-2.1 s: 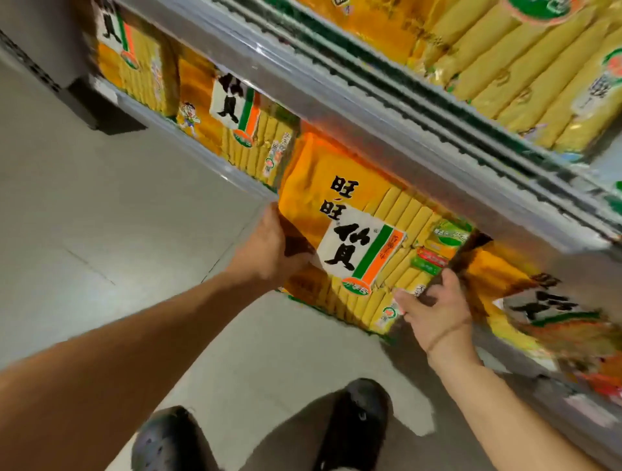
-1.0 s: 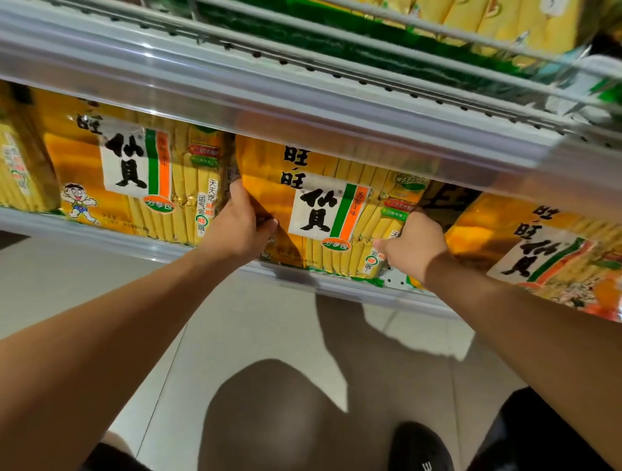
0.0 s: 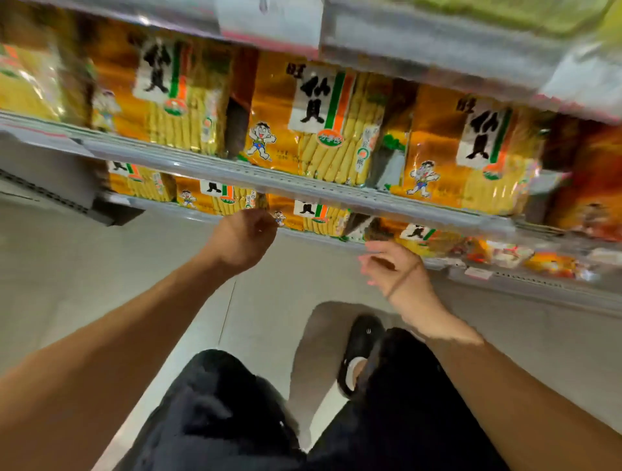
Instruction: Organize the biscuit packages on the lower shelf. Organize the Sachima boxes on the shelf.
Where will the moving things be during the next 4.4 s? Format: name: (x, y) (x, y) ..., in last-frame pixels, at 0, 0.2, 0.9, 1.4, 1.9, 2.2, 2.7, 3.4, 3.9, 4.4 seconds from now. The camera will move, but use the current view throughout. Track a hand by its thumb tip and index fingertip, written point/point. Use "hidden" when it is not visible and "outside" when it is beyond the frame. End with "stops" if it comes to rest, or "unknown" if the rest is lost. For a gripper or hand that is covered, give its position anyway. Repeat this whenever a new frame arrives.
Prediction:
left hand: (270, 225)/(271, 231) (236, 147)/(248, 156) unknown
right hand: (362, 264)/(362, 250) (447, 294)/(450, 279) unknown

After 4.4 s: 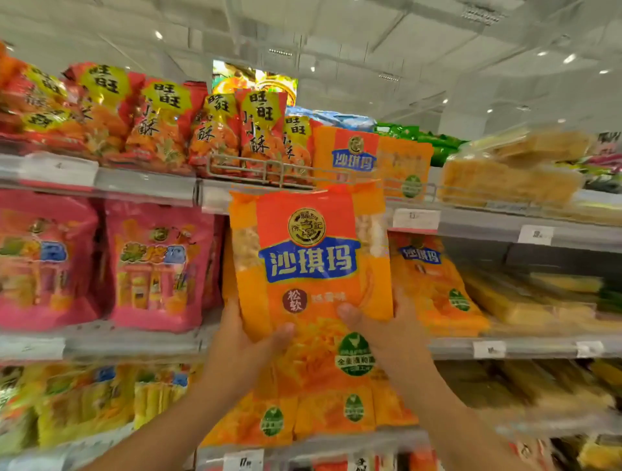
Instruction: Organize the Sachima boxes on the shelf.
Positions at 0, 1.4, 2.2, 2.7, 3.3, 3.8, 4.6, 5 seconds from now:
large orange Sachima bag: (313, 286) (267, 280) (269, 278) (269, 271) (271, 274) (262, 279) stops
left hand: (293, 327)/(265, 287) (250, 294)/(220, 257) (265, 322)/(228, 268) (247, 316)/(231, 268) (257, 320)/(235, 274) (312, 273)/(322, 250) (371, 194)/(350, 175) (369, 194)/(351, 174)
right hand: (340, 309)/(361, 278) (288, 268)/(303, 260) (270, 326)/(284, 279) (296, 319)/(285, 273) (285, 328)/(286, 283) (345, 294)/(342, 257) (411, 169)/(410, 159) (366, 159)/(372, 114)

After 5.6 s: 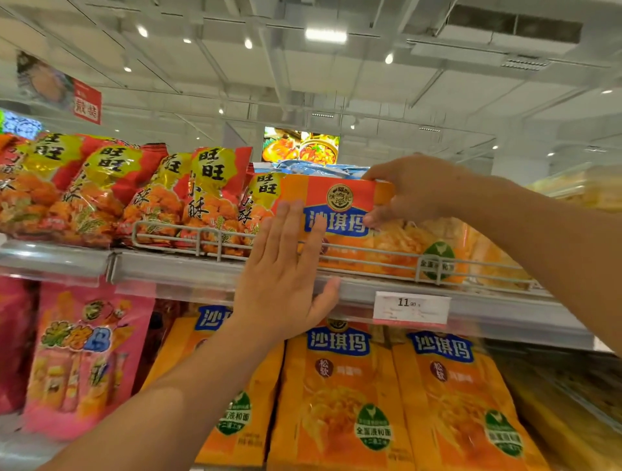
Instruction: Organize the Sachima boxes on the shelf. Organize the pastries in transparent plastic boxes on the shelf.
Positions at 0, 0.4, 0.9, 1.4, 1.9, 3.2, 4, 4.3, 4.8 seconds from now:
rectangular orange Sachima pack: (374, 228) (371, 226) (357, 227) stops
left hand: (332, 270)/(315, 215) (332, 275)/(322, 234) (412, 301)/(419, 259) (598, 332)/(595, 288) (609, 318)/(581, 270) outside outside outside outside
right hand: (358, 221)/(359, 181) (362, 226)/(366, 193) (484, 273)/(463, 244) outside outside outside outside outside outside

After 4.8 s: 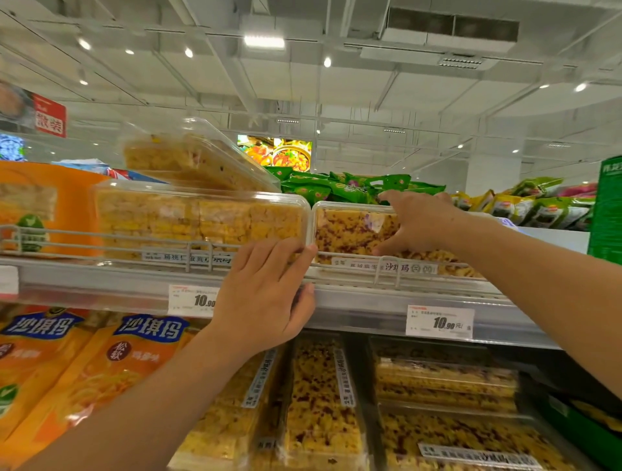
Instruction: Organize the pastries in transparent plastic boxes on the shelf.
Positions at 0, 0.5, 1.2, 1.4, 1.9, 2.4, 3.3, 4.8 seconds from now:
clear box of cranberry pastry: (194, 157) (194, 157) (194, 157) (194, 157) (187, 155) (243, 158) (455, 145) (408, 244)
left hand: (307, 278)/(304, 248) (308, 279)/(305, 247) (308, 280)/(305, 249) (297, 290)/(301, 256) (198, 309)/(214, 271) (191, 174)/(223, 182) (422, 179)/(449, 105) (379, 238)/(404, 193)
right hand: (368, 252)/(378, 197) (372, 239)/(376, 201) (357, 231)/(356, 187) (301, 155)/(307, 159) (190, 128)/(227, 160) (292, 173)/(290, 150) (548, 124)/(579, 99) (500, 265)/(487, 231)

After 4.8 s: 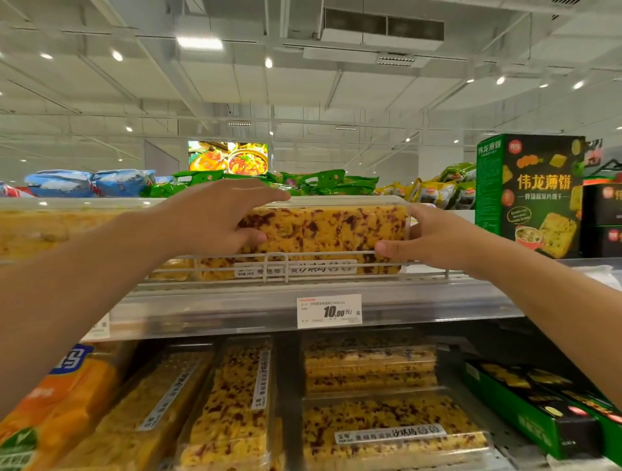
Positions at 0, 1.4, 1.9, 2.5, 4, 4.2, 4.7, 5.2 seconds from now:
clear box of cranberry pastry: (231, 406) (231, 406) (220, 409) (365, 379) (389, 393) (390, 392) (391, 394) (386, 400)
left hand: (268, 234)/(290, 188) (198, 465)/outside outside/(182, 442) (300, 396)/(301, 374) (339, 434)/(314, 355) (338, 433)/(315, 357) (343, 435)/(314, 358) outside/(240, 427)
right hand: (376, 249)/(375, 218) (238, 417)/(232, 412) (240, 465)/(245, 426) (436, 365)/(435, 343) (456, 415)/(461, 375) (453, 419)/(461, 372) (454, 424)/(460, 377) (437, 464)/(446, 433)

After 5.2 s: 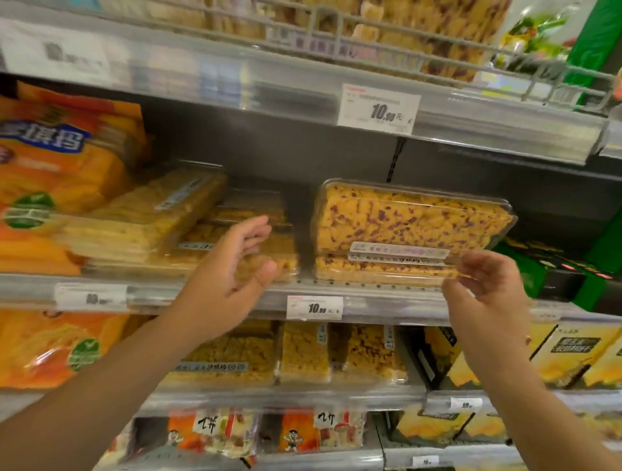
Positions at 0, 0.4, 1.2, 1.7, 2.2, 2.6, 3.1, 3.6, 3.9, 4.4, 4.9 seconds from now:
clear box of yellow pastry: (148, 214) (148, 214) (191, 199) (212, 206) (208, 208) (209, 208) (202, 203) stops
clear box of yellow pastry: (305, 352) (305, 352) (305, 352) (305, 352) (305, 352) (305, 352) (305, 352) (305, 352) (305, 352) (307, 349) (260, 348)
left hand: (280, 264)/(270, 215) (139, 261)/(157, 276) (90, 214)/(97, 176) (104, 210)/(105, 157) (105, 205)/(84, 160) (110, 208)/(88, 154) (161, 299)/(178, 262) (207, 357)/(224, 317) (289, 383)/(271, 374) (307, 355)/(290, 371) (199, 351)/(194, 349)
right hand: (444, 276)/(464, 253) (206, 267)/(197, 228) (214, 218)/(215, 166) (262, 186)/(257, 147) (254, 193)/(249, 163) (260, 194)/(253, 162) (260, 266)/(241, 246) (307, 329)/(290, 301) (325, 394)/(329, 352) (318, 401)/(319, 359) (281, 392)/(288, 360)

